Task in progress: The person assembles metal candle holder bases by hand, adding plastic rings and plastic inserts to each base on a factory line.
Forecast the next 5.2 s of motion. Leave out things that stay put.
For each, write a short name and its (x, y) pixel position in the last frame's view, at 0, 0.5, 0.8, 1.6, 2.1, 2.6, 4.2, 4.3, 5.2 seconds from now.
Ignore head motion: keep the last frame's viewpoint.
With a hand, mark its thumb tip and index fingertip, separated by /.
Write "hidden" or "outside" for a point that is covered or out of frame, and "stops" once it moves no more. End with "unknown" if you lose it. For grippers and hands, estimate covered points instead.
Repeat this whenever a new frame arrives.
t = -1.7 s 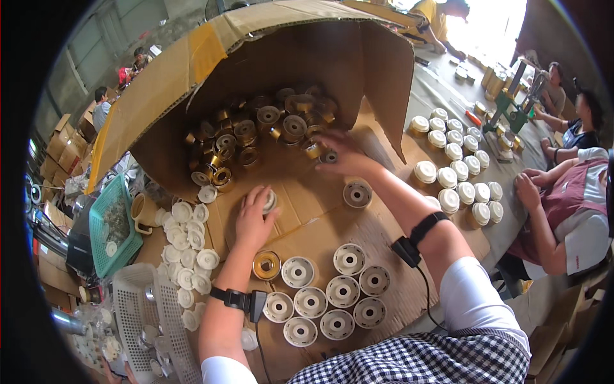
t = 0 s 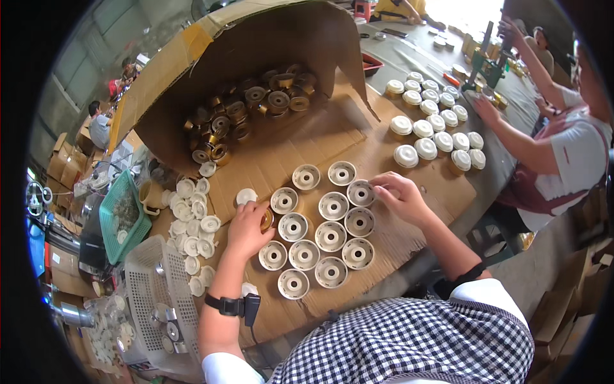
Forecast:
blue and white plastic sack: hidden (476, 319) (467, 319) (454, 317) (460, 324) (470, 317) (473, 327) (473, 327) hidden
bunch of wire spring rings: hidden hidden hidden hidden hidden hidden (474, 334) (475, 334) (419, 180)
gold candle holder base: (264, 220) (254, 210) hidden hidden hidden hidden (264, 219) stops
left hand: (275, 225)/(267, 204) (245, 218)/(241, 212) (290, 212)/(288, 205) (431, 299)/(429, 296) (454, 329)/(459, 330) (451, 328)/(449, 330) (468, 313)/(470, 306) (469, 314)/(471, 307) (373, 231)/(366, 204)
right hand: (376, 189)/(370, 181) (486, 238)/(485, 237) (468, 292)/(468, 299) (435, 311)/(436, 306) (423, 299)/(423, 294) (449, 226)/(449, 219) (465, 341)/(474, 333) (469, 342)/(479, 334) (414, 187)/(412, 167)

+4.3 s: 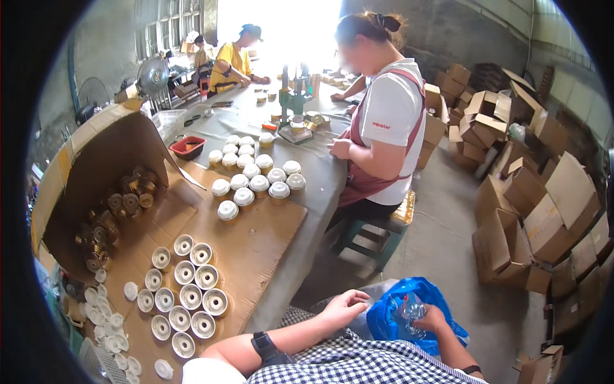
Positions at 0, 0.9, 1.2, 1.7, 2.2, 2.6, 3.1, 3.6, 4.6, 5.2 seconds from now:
bunch of wire spring rings: (410, 316) (220, 221) (186, 216) (178, 219) (178, 219) (178, 219) (182, 220) (173, 217) (166, 219) (166, 219)
left hand: (367, 307)/(368, 300) (208, 276)/(204, 260) (176, 277)/(174, 263) (192, 264)/(186, 250) (174, 253)/(171, 245) (152, 225)/(145, 213) (152, 229)/(150, 220) (151, 244)/(151, 243) (256, 305)/(268, 286) (244, 306)/(246, 294)
right hand: (411, 325)/(417, 312) (229, 229)/(224, 214) (201, 227)/(201, 199) (215, 228)/(212, 224) (210, 254)/(206, 248) (191, 196)/(184, 187) (194, 182)/(192, 180) (193, 183)/(193, 180) (209, 213)/(205, 208) (214, 223)/(212, 221)

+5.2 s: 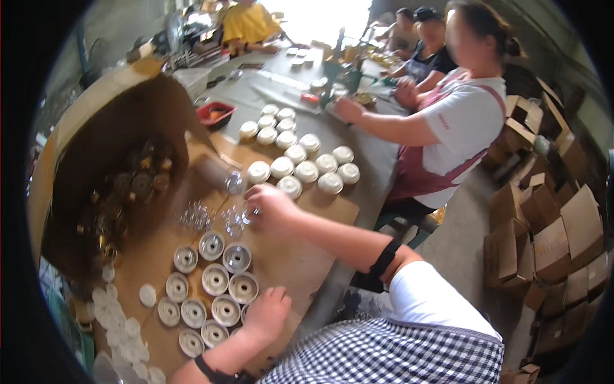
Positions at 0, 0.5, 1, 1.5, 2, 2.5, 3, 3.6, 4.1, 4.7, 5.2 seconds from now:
left hand: (286, 310)/(289, 298) (284, 319)/(287, 314) (174, 276)/(172, 274) (176, 276)/(172, 273) (200, 267)/(207, 252) (206, 287)/(212, 270) (217, 302)/(223, 282) (223, 311)/(208, 293) (224, 301)/(204, 283) (223, 240)/(211, 224) (177, 294)/(190, 281)
right hand: (254, 215)/(253, 213) (231, 270)/(216, 253) (234, 232)/(227, 222) (248, 216)/(238, 202) (221, 259)/(200, 242) (212, 272)/(199, 263) (242, 294)/(230, 285) (249, 285)/(235, 277) (252, 266)/(242, 257) (241, 196)/(232, 185) (264, 300)/(254, 294)

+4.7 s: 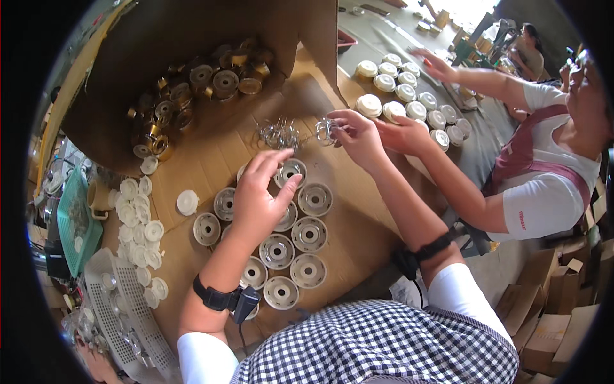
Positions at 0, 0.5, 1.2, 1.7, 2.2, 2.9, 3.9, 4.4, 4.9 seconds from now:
left hand: (303, 177)/(293, 154) (224, 225)/(245, 213) (288, 288)/(280, 267) (224, 278)/(259, 283) (248, 283)/(233, 262) (272, 274)/(260, 254) (256, 275)/(242, 252) (205, 245)/(191, 231) (218, 232)/(198, 212)
right hand: (332, 134)/(326, 118) (322, 259)/(315, 250) (299, 292)/(291, 260) (312, 291)/(291, 283) (290, 296)/(277, 280) (315, 197)/(307, 177) (268, 240)/(259, 231) (250, 224)/(244, 221) (279, 162)/(273, 147)

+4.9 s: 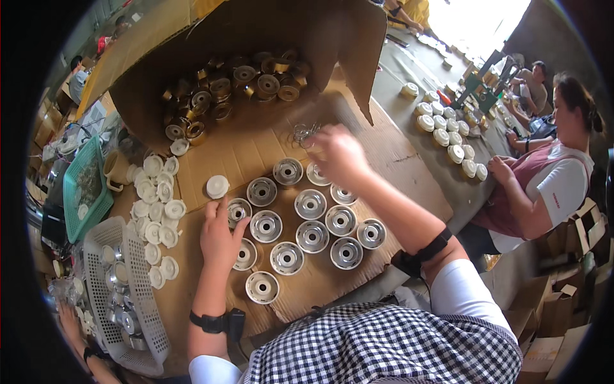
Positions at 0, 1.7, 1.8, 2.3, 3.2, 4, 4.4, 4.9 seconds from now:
white plastic insert: (217, 186) (217, 186) (217, 186) (217, 186) (217, 186) (217, 186) (217, 186) (223, 167)
white plastic insert: hidden hidden hidden hidden hidden hidden (179, 210) (212, 251)
gold candle holder base: (262, 287) (262, 287) (262, 287) (262, 287) (262, 287) (306, 247) stops
gold candle holder base: (244, 254) (244, 254) (244, 254) (244, 254) (244, 254) (298, 215) stops
left hand: (245, 218)/(228, 197) (230, 269)/(214, 253) (234, 267)/(218, 251) (243, 260)/(238, 242) (272, 307)/(228, 241) (317, 262)/(289, 193) (184, 219)/(179, 203) (213, 248)/(204, 234)
right hand: (315, 163)/(311, 149) (281, 280)/(279, 272) (280, 282)/(277, 274) (271, 283)/(261, 270) (343, 261)/(355, 211) (356, 261)/(387, 203) (283, 209)/(274, 178) (234, 183)/(220, 165)

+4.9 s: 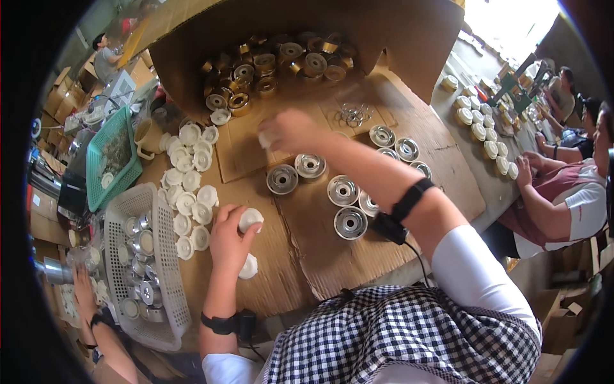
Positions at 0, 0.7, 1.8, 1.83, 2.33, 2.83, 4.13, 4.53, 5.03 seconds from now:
white plastic insert: (247, 266) hidden (276, 281) (285, 275) (342, 189) stops
white plastic insert: (267, 138) (303, 162) (309, 161) stops
white plastic insert: (250, 221) (283, 176) stops
white plastic insert: hidden hidden (243, 208) (250, 209) (262, 217) (263, 216) (367, 200) (370, 199) (373, 200)
white plastic insert: hidden hidden (246, 229) (253, 230) (269, 242) (276, 242) (290, 238) (353, 219) (352, 214)
white plastic insert: hidden hidden (235, 256) (241, 259) (264, 270) (264, 270) (264, 270) (264, 270) (266, 281)
left hand: (249, 219)/(241, 204) (284, 187)/(276, 165) (241, 215)/(229, 199) (247, 219)/(236, 203) (251, 234)/(243, 217) (281, 255)/(274, 241) (299, 249)/(286, 225) (354, 231)/(353, 207) (283, 284)/(264, 264)
right hand: (277, 154)/(262, 136) (307, 177)/(299, 154) (295, 285)/(268, 268) (303, 281)/(277, 260) (345, 203)/(339, 173) (276, 228)/(256, 214) (371, 212)/(366, 191) (373, 210)/(366, 189) (300, 238)/(283, 216)

